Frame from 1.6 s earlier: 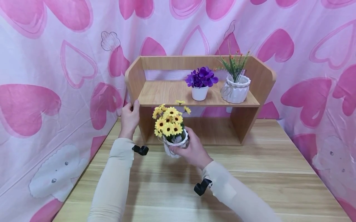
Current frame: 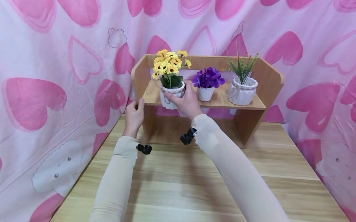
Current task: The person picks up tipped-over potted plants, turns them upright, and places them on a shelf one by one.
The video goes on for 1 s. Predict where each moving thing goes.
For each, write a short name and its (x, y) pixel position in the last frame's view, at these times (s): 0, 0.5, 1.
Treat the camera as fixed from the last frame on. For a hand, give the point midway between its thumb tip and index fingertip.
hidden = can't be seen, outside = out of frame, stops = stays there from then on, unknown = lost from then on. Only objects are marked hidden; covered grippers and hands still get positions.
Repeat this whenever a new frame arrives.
white pot of yellow sunflowers: (171, 84) (171, 78) (171, 76)

